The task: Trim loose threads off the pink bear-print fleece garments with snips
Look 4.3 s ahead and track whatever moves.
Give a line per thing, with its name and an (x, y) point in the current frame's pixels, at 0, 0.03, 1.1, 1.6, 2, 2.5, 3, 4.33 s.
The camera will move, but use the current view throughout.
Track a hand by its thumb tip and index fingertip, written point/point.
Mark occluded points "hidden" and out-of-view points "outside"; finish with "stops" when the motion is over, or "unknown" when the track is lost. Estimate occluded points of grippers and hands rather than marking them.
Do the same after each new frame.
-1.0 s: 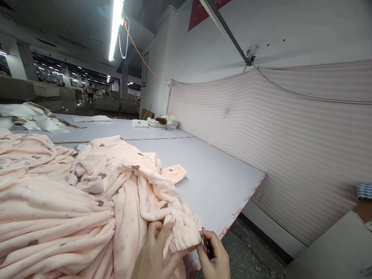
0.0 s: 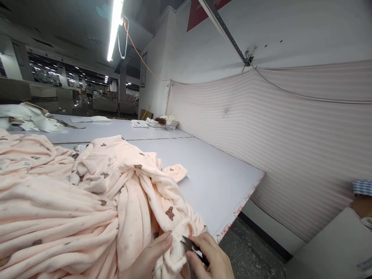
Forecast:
black thread snips: (195, 250) (195, 249) (229, 231) (193, 219) (218, 215) (223, 241) (214, 241) (204, 235)
pink bear-print fleece garment: (135, 200) (136, 200) (139, 196) (136, 200) (136, 203) (143, 203) (144, 202) (138, 200)
left hand: (176, 238)/(188, 233) (176, 238)/(188, 234) (180, 268)/(179, 256) outside unknown
right hand: (189, 250)/(185, 240) (189, 250)/(185, 240) (224, 228)/(219, 224) (191, 216)/(190, 214) (214, 213)/(211, 217) (211, 235)/(211, 219) (206, 238)/(201, 235) (194, 237)/(197, 226)

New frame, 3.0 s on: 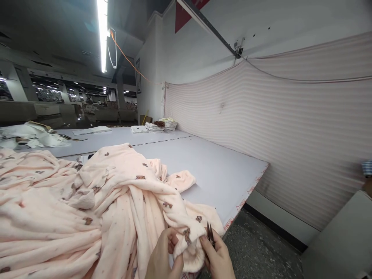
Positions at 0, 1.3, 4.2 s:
black thread snips: (210, 235) (199, 230) (211, 255)
pink bear-print fleece garment: (139, 203) (133, 201) (130, 202)
left hand: (177, 253)/(179, 235) (177, 241)/(180, 230) (185, 262)/(188, 244)
right hand: (201, 233)/(198, 230) (190, 233)/(192, 222) (209, 261)/(203, 246)

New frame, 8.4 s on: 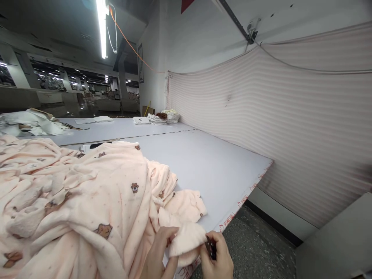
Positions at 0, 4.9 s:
black thread snips: (211, 247) (203, 271)
pink bear-print fleece garment: (113, 208) (108, 216)
left hand: (178, 249)/(179, 239) (176, 275)/(185, 267)
right hand: (204, 239)/(204, 239) (197, 270)/(189, 260)

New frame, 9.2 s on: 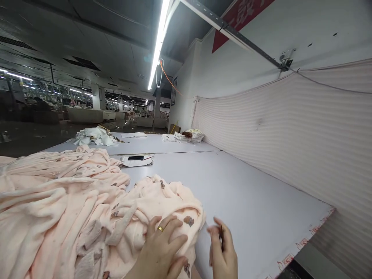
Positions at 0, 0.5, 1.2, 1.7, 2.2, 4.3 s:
black thread snips: (207, 226) (215, 223) (197, 247) (203, 240) (208, 240) (185, 246)
pink bear-print fleece garment: (148, 229) (151, 229) (148, 228) (146, 228) (145, 230) (116, 263)
left hand: (176, 249)/(188, 239) (164, 223)/(167, 200) (178, 240)/(189, 231) (179, 244)/(192, 234) (182, 241)/(194, 227) outside

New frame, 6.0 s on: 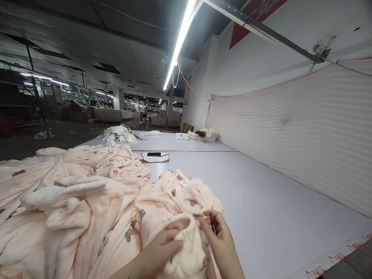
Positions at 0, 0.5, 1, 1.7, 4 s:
black thread snips: (213, 224) (190, 212) (204, 247) (229, 240) (214, 272)
pink bear-print fleece garment: (166, 225) (155, 240) (158, 245) (172, 235) (172, 236)
right hand: (202, 216)/(203, 214) (189, 211)/(187, 200) (193, 237)/(189, 240) (216, 231)/(212, 233) (210, 268)/(205, 258)

